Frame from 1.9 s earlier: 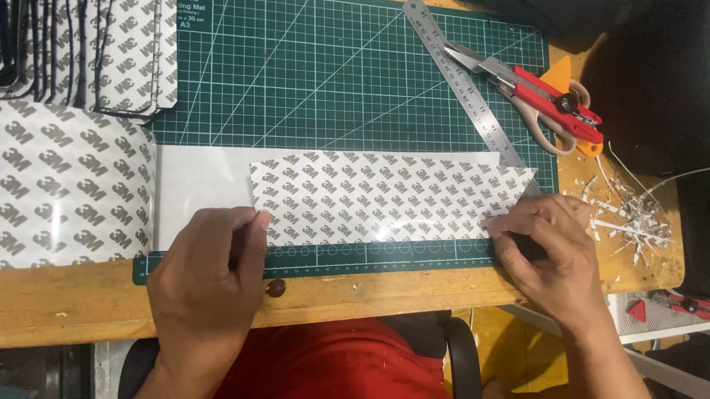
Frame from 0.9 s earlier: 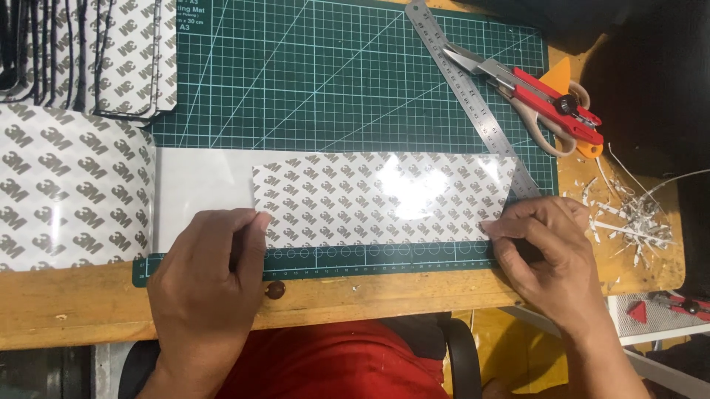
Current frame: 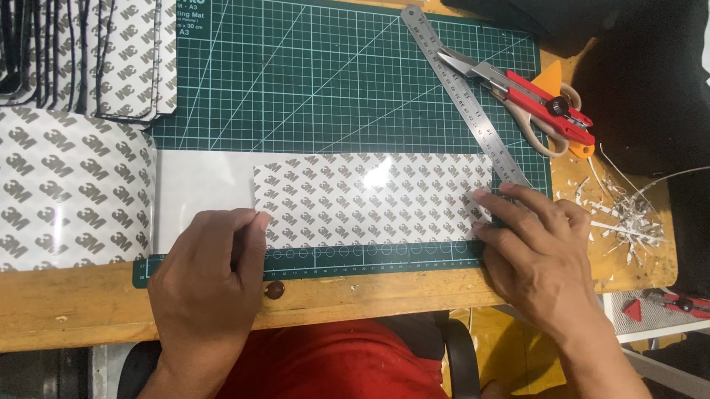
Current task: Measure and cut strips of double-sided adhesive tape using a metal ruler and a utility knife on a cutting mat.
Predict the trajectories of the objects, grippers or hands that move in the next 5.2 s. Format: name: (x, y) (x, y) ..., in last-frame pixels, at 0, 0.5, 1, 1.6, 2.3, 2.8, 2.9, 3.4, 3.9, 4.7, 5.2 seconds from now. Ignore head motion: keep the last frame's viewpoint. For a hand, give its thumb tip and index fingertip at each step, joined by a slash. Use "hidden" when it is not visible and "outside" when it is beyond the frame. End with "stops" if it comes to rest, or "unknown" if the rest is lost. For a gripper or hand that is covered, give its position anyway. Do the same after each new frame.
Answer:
left hand: (258, 217)/(254, 225) (261, 217)/(254, 225) (263, 218)/(255, 226) (264, 218)/(258, 222) (264, 220)/(256, 226) (265, 221)/(259, 223) (265, 220)/(259, 222) (264, 223)/(261, 218) (265, 221)/(260, 219) (269, 226)/(261, 214) (276, 228)/(260, 205)
right hand: (484, 232)/(478, 233) (489, 233)/(460, 200) (463, 222)/(454, 196) (449, 226)/(447, 189) (424, 239)/(420, 200) (412, 232)/(408, 195) (405, 233)/(398, 190) (379, 245)/(371, 202) (364, 258)/(352, 204) (331, 256)/(317, 209) (316, 254)/(303, 210)

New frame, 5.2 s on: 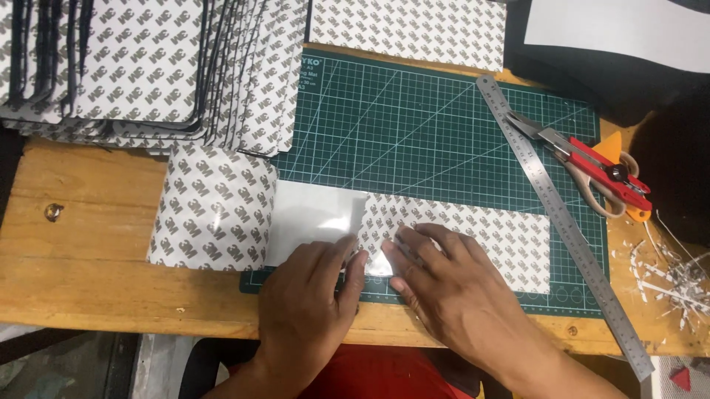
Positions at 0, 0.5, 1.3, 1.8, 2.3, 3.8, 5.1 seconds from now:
left hand: (364, 256)/(354, 236) (367, 257)/(353, 233) (353, 268)/(349, 263) (330, 275)/(336, 283) (327, 274)/(332, 282) (401, 282)/(398, 245) (413, 280)/(398, 234)
right hand: (393, 283)/(386, 243) (384, 287)/(378, 240) (371, 280)/(356, 239) (378, 276)/(356, 239) (379, 278)/(358, 239) (503, 266)/(504, 228) (588, 287)/(611, 257)

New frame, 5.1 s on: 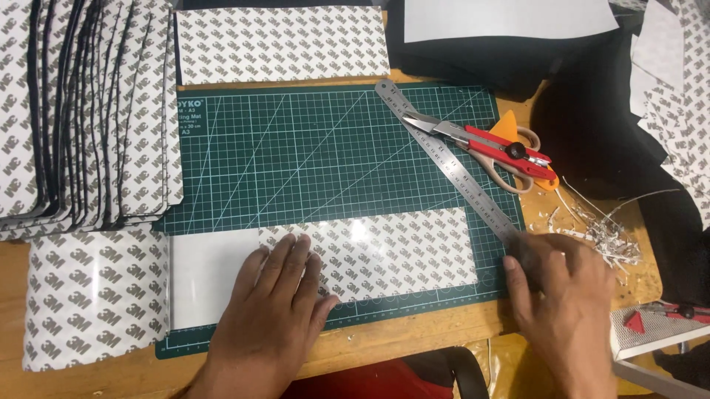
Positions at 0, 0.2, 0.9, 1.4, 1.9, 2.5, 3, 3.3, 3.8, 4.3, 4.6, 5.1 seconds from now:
orange plastic scraper: (515, 137) (515, 137) (515, 137) (518, 116) (508, 118) (397, 255) (346, 230) (330, 227) (290, 234) (438, 221) (446, 260) (449, 232)
left hand: (339, 301)/(316, 259) (342, 303)/(323, 254) (327, 301)/(319, 258) (354, 340)/(344, 293) (359, 352)/(346, 290) (366, 365)/(342, 299) (370, 375)/(343, 298) stops
right hand: (508, 268)/(521, 235) (447, 288)/(449, 253) (510, 200)/(519, 161) (522, 129)/(517, 96) (525, 127)/(541, 62) (394, 270)/(410, 253) (355, 259)/(351, 221) (338, 252)/(336, 214) (306, 260)/(296, 227) (445, 247)/(447, 223) (447, 289)/(454, 257) (450, 257)/(456, 236)

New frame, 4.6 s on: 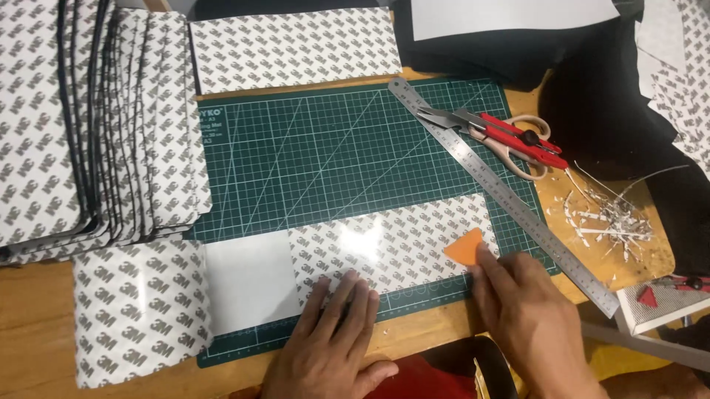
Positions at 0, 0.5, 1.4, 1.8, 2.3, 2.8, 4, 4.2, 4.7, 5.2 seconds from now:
orange plastic scraper: (470, 250) (470, 223) (479, 259) (418, 270) (342, 285) (313, 243) (493, 238) (503, 221) (402, 149) (487, 101)
left hand: (405, 372)/(377, 295) (405, 374)/(376, 297) (404, 366)/(374, 297) (395, 373)/(368, 309) (379, 374)/(352, 325) (376, 372)/(357, 321) (384, 376)/(359, 319) (387, 376)/(357, 318) (387, 363)/(363, 316) (393, 358)/(363, 314)
right hand: (475, 279)/(478, 247) (474, 247)/(477, 227) (497, 283)/(492, 257) (438, 299)/(426, 262) (376, 305)/(351, 277) (342, 258)/(321, 238) (500, 265)/(502, 239) (511, 244)/(511, 223) (410, 161)/(421, 153) (497, 116)/(500, 104)

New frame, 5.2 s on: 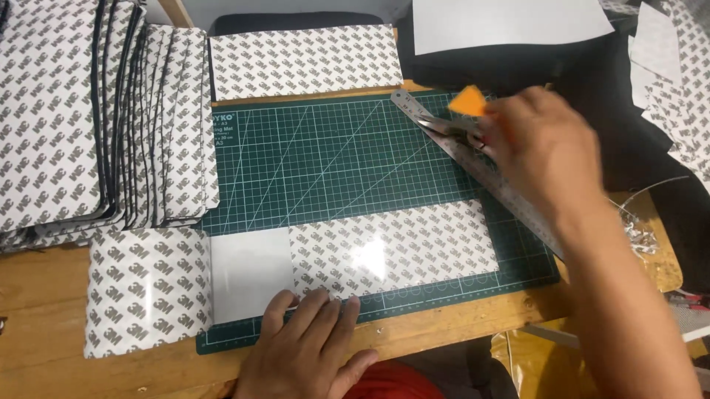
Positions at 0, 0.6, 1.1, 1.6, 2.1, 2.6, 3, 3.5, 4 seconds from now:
3M-printed backing paper strip: (393, 252) (393, 252) (393, 252) (393, 252) (383, 260) (383, 207) (397, 204) (345, 192) (348, 270)
roll of 3M double-sided tape: (149, 292) (149, 292) (151, 291) (144, 289) (146, 340) (211, 370) (308, 367) (421, 368) (587, 335)
orange plastic scraper: (479, 107) (512, 128) stops
left hand: (382, 354)/(354, 308) (353, 379)/(335, 323) (189, 340)/(149, 255) (149, 302)/(127, 236) (114, 327)/(108, 265) (136, 371)/(152, 320) (218, 398)/(241, 332) (309, 299)/(324, 260) (372, 354)/(368, 299)
right hand: (489, 122)/(492, 110) (544, 151)/(535, 128) (534, 260)/(542, 232) (384, 356)/(379, 319) outside outside (354, 384)/(359, 378) (542, 329)/(531, 323) (637, 278)/(602, 261)

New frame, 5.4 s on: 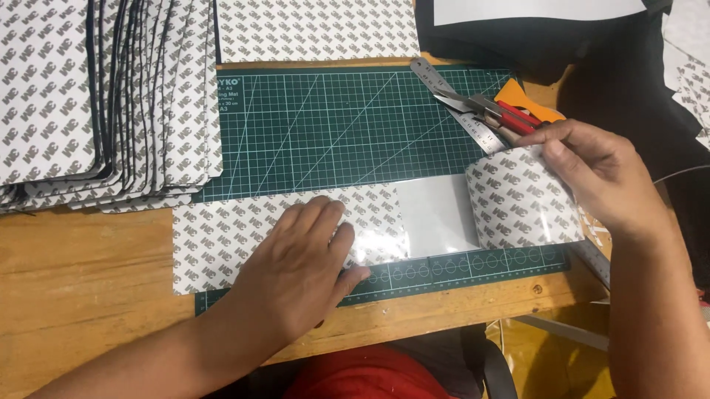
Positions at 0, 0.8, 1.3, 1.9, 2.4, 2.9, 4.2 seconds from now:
metal ruler: (521, 178) (521, 178) (521, 178) (521, 178) (521, 178) (517, 174) (530, 165)
left hand: (369, 270)/(342, 248) (379, 257)/(385, 230) (380, 261)/(388, 232) stops
right hand: (546, 146)/(524, 147) (540, 155)/(518, 146) (536, 158)/(514, 151) (582, 157)/(555, 128) (596, 281)/(613, 246) (600, 266)/(603, 244) (658, 379)/(658, 310)

